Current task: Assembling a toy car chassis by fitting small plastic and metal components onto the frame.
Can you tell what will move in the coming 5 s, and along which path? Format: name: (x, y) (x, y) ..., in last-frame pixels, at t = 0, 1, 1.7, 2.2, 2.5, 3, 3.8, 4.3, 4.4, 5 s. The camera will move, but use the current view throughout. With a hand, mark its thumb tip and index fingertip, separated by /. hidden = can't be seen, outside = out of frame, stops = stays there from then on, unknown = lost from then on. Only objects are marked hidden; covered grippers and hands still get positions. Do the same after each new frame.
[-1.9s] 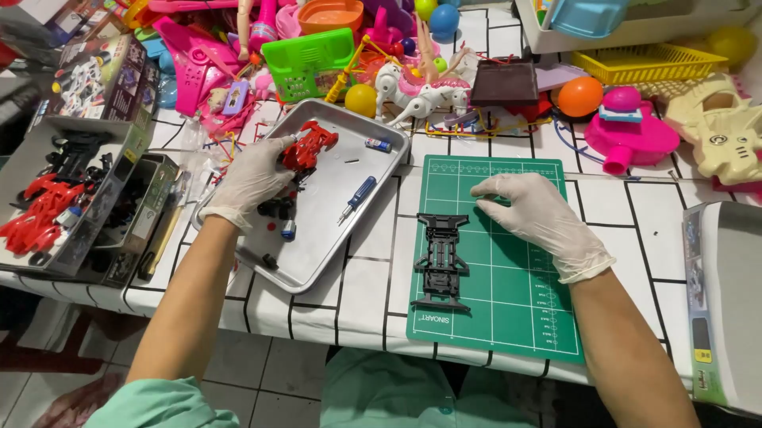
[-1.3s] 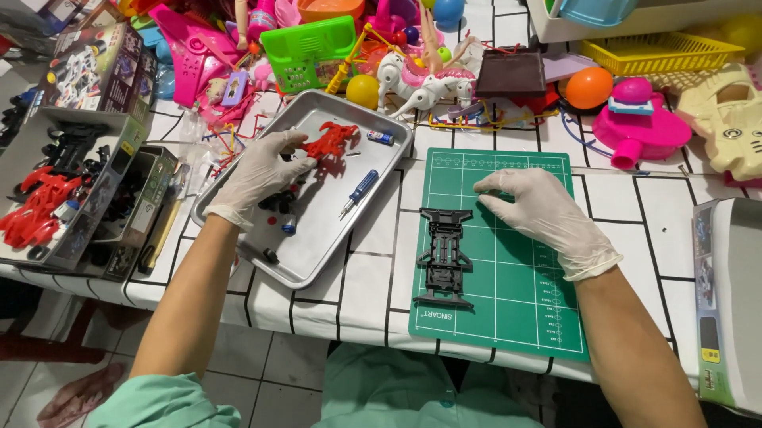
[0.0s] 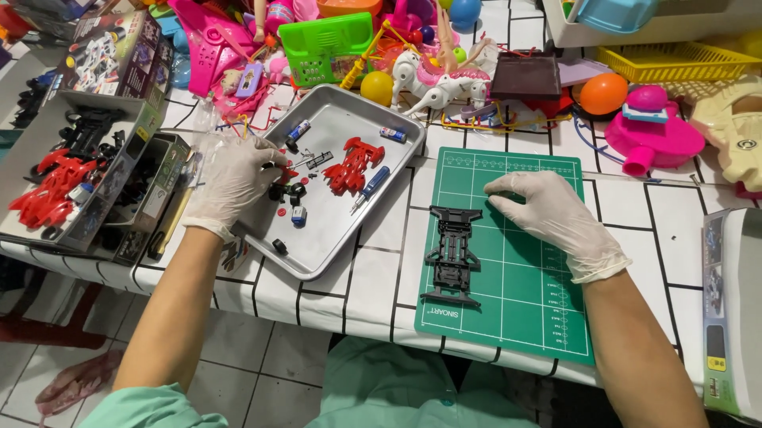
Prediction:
thin metal axle: hidden (299, 163) (299, 163) (340, 170) (368, 174) (424, 184) (484, 177) (490, 177) (492, 177) (501, 176)
small black wheel hub: hidden (282, 163) (282, 163) (282, 163) (282, 163) (282, 163) (286, 154) (288, 149) (308, 150) (491, 156)
small red plastic spoiler: (288, 175) (253, 197) hidden hidden hidden (252, 194) stops
left hand: (277, 173)/(285, 163) (239, 188)/(256, 191) (279, 173)/(288, 166) (293, 162)/(294, 163) (292, 156)/(293, 150) (417, 176)/(413, 169) (280, 161)/(282, 148) (292, 160)/(289, 145) (350, 158)/(346, 141) (492, 164)/(498, 146)
right hand: (494, 199)/(483, 191) (491, 200)/(482, 192) (493, 199)/(482, 192) (494, 197)/(483, 190) (494, 197)/(483, 190) (468, 202)/(462, 176) (491, 187)/(480, 174) (493, 186)/(486, 179) (493, 188)/(486, 180) (507, 179)/(502, 175)

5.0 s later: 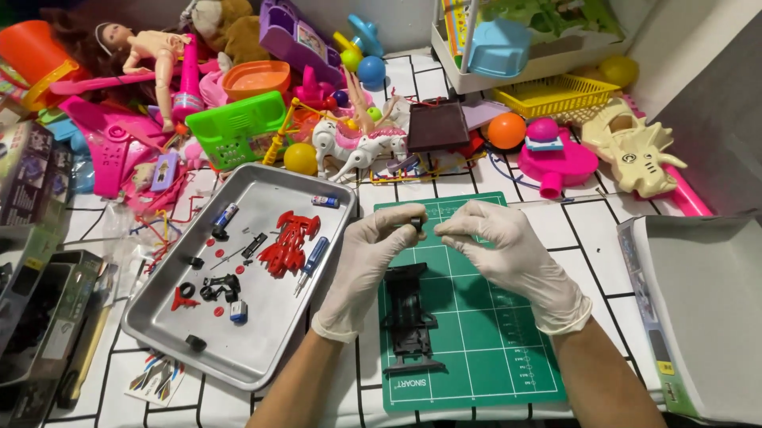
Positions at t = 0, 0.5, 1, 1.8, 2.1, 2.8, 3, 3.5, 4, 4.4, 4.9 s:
small black wheel hub: (417, 224) (415, 220) (416, 221) (410, 222) (404, 224) (406, 222) (407, 233) (408, 240) stops
left hand: (422, 227)/(424, 206) (420, 234)/(423, 212) (420, 232)/(423, 212) (421, 236)/(419, 218) (419, 236)/(413, 217) (419, 234)/(413, 212) (413, 231)/(415, 220) (415, 233)/(424, 234) (415, 244)/(420, 236) (417, 235)/(426, 230) (419, 239)/(425, 231)
right hand: (439, 237)/(433, 235) (442, 234)/(425, 239) (443, 232)/(426, 239) (439, 233)/(416, 237) (436, 242)/(415, 243) (433, 232)/(415, 233) (427, 230)/(418, 240) (432, 236)/(417, 248) (439, 239)/(422, 252) (435, 234)/(425, 245) (427, 246)/(415, 261)

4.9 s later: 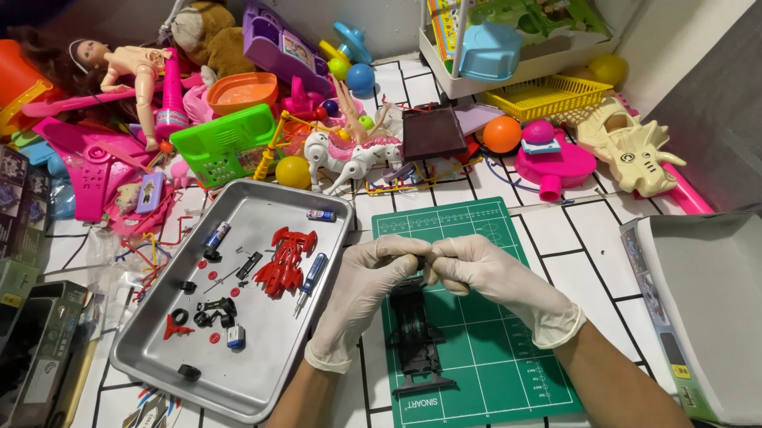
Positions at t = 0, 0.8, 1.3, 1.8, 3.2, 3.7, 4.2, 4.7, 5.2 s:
small black wheel hub: (420, 262) (418, 257) (417, 247) (419, 256) (420, 250) (417, 254) (412, 245) stops
left hand: (425, 255)/(431, 246) (422, 250)/(423, 244) (421, 246)/(419, 233) (426, 253)/(427, 242) (426, 256)/(424, 237) (422, 254)/(425, 241) (417, 246)/(414, 224) (420, 255)/(419, 233) (417, 251)/(418, 231)
right hand: (431, 261)/(420, 277) (441, 250)/(422, 260) (436, 249)/(426, 252) (433, 251)/(427, 266) (440, 246)/(436, 259) (438, 253)/(436, 264) (434, 242)/(425, 253) stops

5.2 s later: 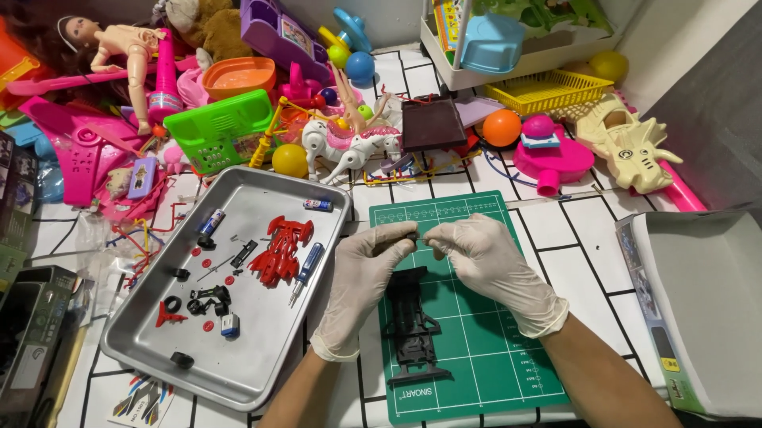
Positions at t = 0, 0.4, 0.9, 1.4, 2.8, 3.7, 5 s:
small black wheel hub: (412, 239) (410, 236) (420, 240) (424, 234) (437, 220) (434, 229) (432, 236)
small black rubber tire: (221, 309) (221, 309) (221, 309) (221, 309) (414, 218) (428, 227) (427, 233)
left hand: (416, 240)/(417, 221) (414, 239)/(413, 222) (422, 245)/(423, 226) (339, 246)/(336, 233) (415, 217)/(413, 195) (428, 233)/(426, 208) (428, 238)/(428, 233)
right hand: (433, 235)/(423, 246) (434, 235)/(423, 244) (428, 240)/(421, 247) (433, 240)/(429, 237) (442, 226)/(432, 229) (439, 233)/(431, 233) (441, 239)/(431, 251)

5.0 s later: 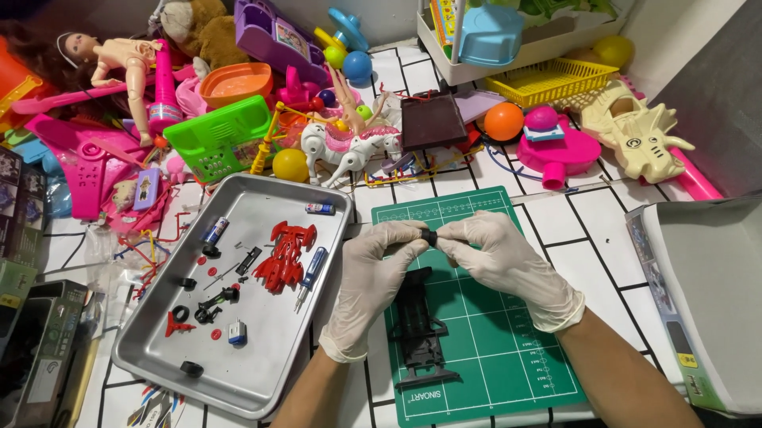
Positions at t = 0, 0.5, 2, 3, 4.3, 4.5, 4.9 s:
right hand: (442, 241)/(432, 254) (437, 236)/(431, 236) (437, 232)/(424, 235) (436, 237)/(424, 249) (435, 235)/(423, 248) (435, 232)/(423, 236) (431, 236)/(420, 244)

